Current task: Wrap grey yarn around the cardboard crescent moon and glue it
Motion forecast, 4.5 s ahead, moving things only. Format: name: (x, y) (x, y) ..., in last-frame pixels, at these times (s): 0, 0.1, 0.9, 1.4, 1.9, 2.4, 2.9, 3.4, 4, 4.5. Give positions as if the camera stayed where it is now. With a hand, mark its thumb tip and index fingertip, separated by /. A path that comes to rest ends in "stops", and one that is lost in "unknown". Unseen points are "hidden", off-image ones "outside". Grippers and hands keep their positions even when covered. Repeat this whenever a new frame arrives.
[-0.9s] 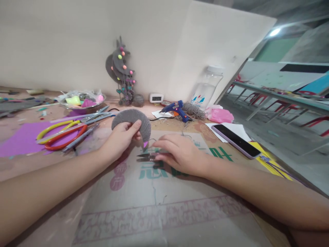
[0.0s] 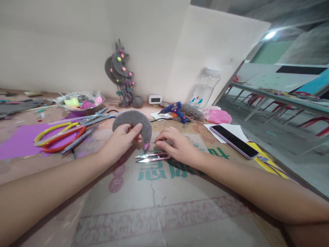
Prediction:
grey yarn-wrapped crescent moon: (134, 118) (134, 118) (137, 119) (144, 121) (155, 125) (140, 117) (138, 117) (137, 117) (136, 117) (134, 118)
blue hot glue gun: (174, 110) (174, 110) (174, 110) (174, 110) (174, 110) (174, 110) (174, 110) (174, 109) (186, 105) (179, 135)
left hand: (144, 124)/(140, 136) (145, 124)/(140, 136) (147, 126)/(143, 137) (150, 131)/(146, 138) (158, 145)/(158, 141) (147, 129)/(144, 140) (149, 127)/(143, 136) (148, 126)/(143, 134) (147, 126)/(142, 133) (145, 127)/(141, 133)
right hand: (156, 143)/(156, 145) (154, 145)/(155, 143) (155, 139)/(154, 146) (155, 145)/(159, 145) (154, 144)/(154, 140) (159, 134)/(157, 134) (163, 132)/(164, 135) (175, 116)/(177, 112) (179, 112)/(176, 110) (173, 143)/(174, 143)

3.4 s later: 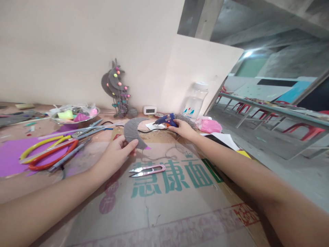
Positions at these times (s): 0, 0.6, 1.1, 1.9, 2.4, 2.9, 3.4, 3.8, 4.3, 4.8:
blue hot glue gun: (167, 120) (177, 117) (172, 147) (169, 151) (169, 151) (168, 151) (169, 150) (169, 149) (176, 135) (167, 121)
right hand: (168, 127)/(171, 122) (172, 124)/(169, 122) (166, 155)/(168, 155) (163, 158)/(170, 155) (163, 159)/(166, 154) (162, 159)/(166, 154) (163, 157)/(169, 154) (163, 156)/(167, 152) (173, 138)/(173, 145) (164, 123)/(168, 123)

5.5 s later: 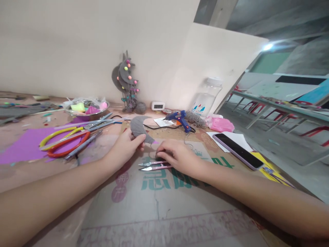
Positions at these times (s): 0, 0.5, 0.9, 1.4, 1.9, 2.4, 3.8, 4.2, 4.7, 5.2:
grey yarn-wrapped crescent moon: (137, 126) (142, 130) (148, 138) (148, 134) (146, 129) (147, 128) (149, 129) (146, 125) (147, 129) (144, 125)
left hand: (149, 135)/(144, 138) (149, 138)/(137, 121) (155, 146)/(155, 142) (158, 152)/(152, 144) (155, 145)/(149, 141) (156, 147)/(151, 143) (152, 142)/(151, 141) (150, 140)/(152, 142) (152, 143)/(151, 143) (151, 140)/(149, 140)
right hand: (158, 153)/(158, 156) (163, 150)/(159, 151) (165, 146)/(162, 148) (166, 142)/(165, 146) (169, 144)/(169, 148) (169, 140)/(169, 145) (162, 151)/(162, 154) (169, 141)/(165, 140) (163, 148)/(161, 148) (170, 138)/(166, 135)

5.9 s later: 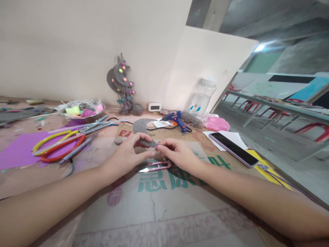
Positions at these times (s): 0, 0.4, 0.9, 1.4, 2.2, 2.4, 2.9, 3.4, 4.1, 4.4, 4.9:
left hand: (154, 151)/(151, 142) (153, 149)/(148, 143) (152, 148)/(148, 144) (153, 151)/(148, 146) (154, 151)/(148, 146) (154, 152)/(151, 145) (147, 140)/(148, 143) (147, 145)/(149, 136) (148, 137)/(147, 127) (148, 143)/(148, 135) (148, 145)/(151, 135)
right hand: (157, 147)/(157, 153) (157, 149)/(156, 154) (158, 149)/(160, 157) (159, 149)/(156, 149) (159, 148)/(158, 150) (159, 148)/(156, 150) (160, 145)/(158, 140) (157, 152)/(158, 153) (158, 149)/(157, 139) (159, 147)/(157, 146) (162, 144)/(162, 147)

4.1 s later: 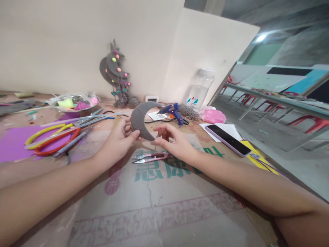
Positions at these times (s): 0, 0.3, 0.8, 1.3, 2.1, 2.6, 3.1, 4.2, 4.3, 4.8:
grey yarn-wrapped crescent moon: (138, 119) (142, 120) (142, 122) (137, 119) (140, 123) (130, 136) (125, 124) (128, 119) stops
left hand: (143, 129)/(142, 119) (144, 135)/(144, 127) (144, 137)/(147, 127) (142, 133)/(145, 123) (142, 136)/(146, 126) (141, 135)/(139, 134) (138, 131)/(140, 133) (139, 126)/(134, 139) stops
right hand: (154, 141)/(154, 131) (155, 139)/(153, 138) (158, 136)/(158, 139) (172, 120)/(170, 125) (165, 129)/(164, 132) (158, 127)/(155, 128) (143, 122)/(148, 131) (170, 117)/(173, 114) (169, 116)/(172, 115) (168, 119)/(169, 119)

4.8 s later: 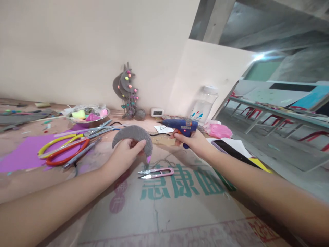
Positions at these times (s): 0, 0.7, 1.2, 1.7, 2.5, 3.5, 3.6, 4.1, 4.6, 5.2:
blue hot glue gun: (181, 126) (177, 155) (176, 156) (175, 157) (174, 157) (174, 154) (175, 153) (183, 124) (174, 123) (174, 125)
right hand: (174, 134)/(175, 133) (171, 163)/(175, 162) (170, 163)/(172, 162) (169, 164)/(172, 162) (168, 164)/(171, 161) (168, 160)/(168, 156) (169, 158)/(168, 154) (179, 128)/(178, 129) (173, 125)/(176, 125) (152, 165)/(151, 163)

